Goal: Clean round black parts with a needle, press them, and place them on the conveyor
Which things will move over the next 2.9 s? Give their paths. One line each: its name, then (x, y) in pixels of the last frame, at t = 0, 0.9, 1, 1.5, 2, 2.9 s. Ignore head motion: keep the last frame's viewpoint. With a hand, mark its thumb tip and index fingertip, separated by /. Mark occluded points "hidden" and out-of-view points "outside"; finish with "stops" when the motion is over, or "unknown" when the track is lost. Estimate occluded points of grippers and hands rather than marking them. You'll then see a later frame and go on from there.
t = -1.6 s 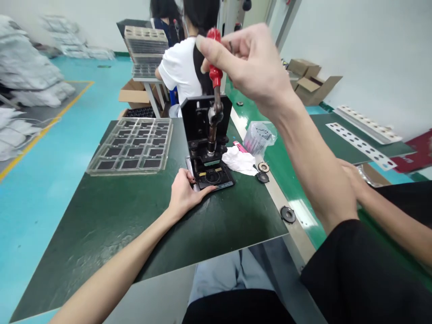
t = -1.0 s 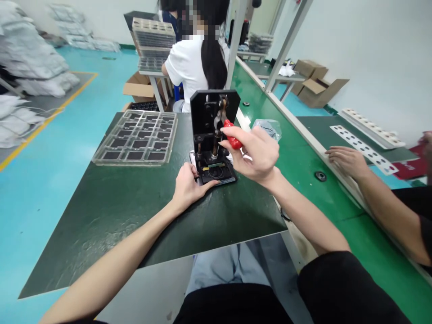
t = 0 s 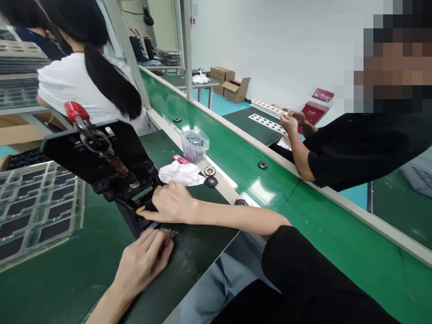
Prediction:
round black part: (208, 178) (267, 141) (261, 144) (261, 144) hidden hidden
round black part: (241, 203) (241, 203) (241, 203) (239, 204) (205, 221) (190, 234)
left hand: (169, 237)/(167, 248) (172, 238)/(170, 245) (173, 240)/(171, 245) (176, 242)/(174, 247) (193, 247)/(191, 239) (183, 246)/(193, 228)
right hand: (132, 215)/(158, 200) (254, 139)/(255, 142) (255, 147)/(256, 151) (242, 212)/(239, 201) (209, 210)/(209, 217) (187, 200)/(186, 203)

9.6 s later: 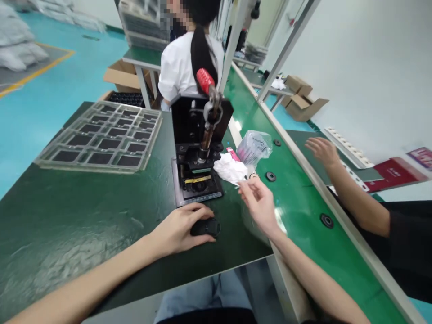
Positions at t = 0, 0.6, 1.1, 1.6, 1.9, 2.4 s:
left hand: (213, 241)/(213, 219) (218, 242)/(218, 223) (218, 241)/(217, 223) (222, 248)/(217, 212) (221, 245)/(216, 212) (220, 244)/(216, 211)
right hand: (238, 185)/(239, 192) (205, 178)/(209, 183) (202, 177)/(206, 184) (224, 213)/(225, 217) (221, 218)/(227, 227) (221, 221)/(227, 230)

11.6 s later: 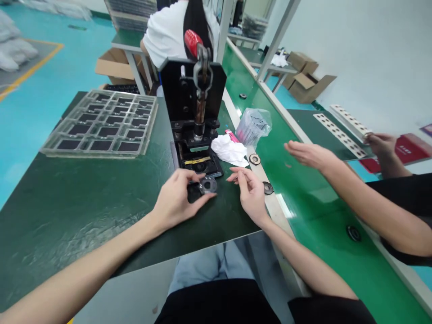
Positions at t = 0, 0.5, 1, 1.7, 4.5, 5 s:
red-handled press lever: (194, 42) (194, 42) (185, 4) (196, 21) hidden hidden
round black part: (208, 185) (192, 167) (313, 145) stops
round black part: (267, 188) (267, 188) (267, 188) (267, 188) (260, 173) (211, 191)
left hand: (210, 193)/(196, 181) (203, 170)/(186, 161) (197, 174)/(174, 166) (197, 174)/(173, 168) unknown
right hand: (240, 171)/(232, 170) (266, 121)/(257, 129) (196, 56)/(204, 64) outside/(218, 38) (249, 177)/(259, 177) (212, 189)/(219, 198)

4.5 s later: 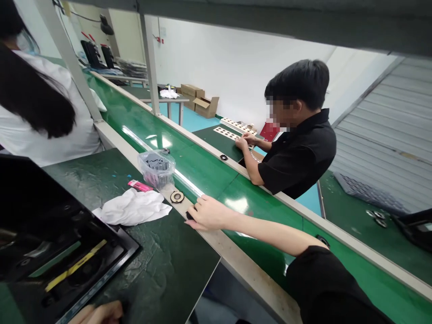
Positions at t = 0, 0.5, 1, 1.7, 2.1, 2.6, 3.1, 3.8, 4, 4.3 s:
round black part: (190, 214) (129, 296) (128, 306) (125, 311) (127, 308) (129, 304) (132, 300) (130, 311) (127, 321) outside
long thin needle: hidden hidden hidden hidden (163, 166) (171, 155) (208, 208) (233, 193) (192, 216) (126, 239)
right hand: (184, 223)/(195, 213) (136, 282)/(155, 281) (192, 195)/(183, 199) (164, 160)/(164, 159) (163, 166)/(164, 166) (173, 138)/(178, 143) (211, 205)/(213, 205) (214, 206)/(211, 211) (171, 231)/(165, 236) (101, 254)/(90, 263)

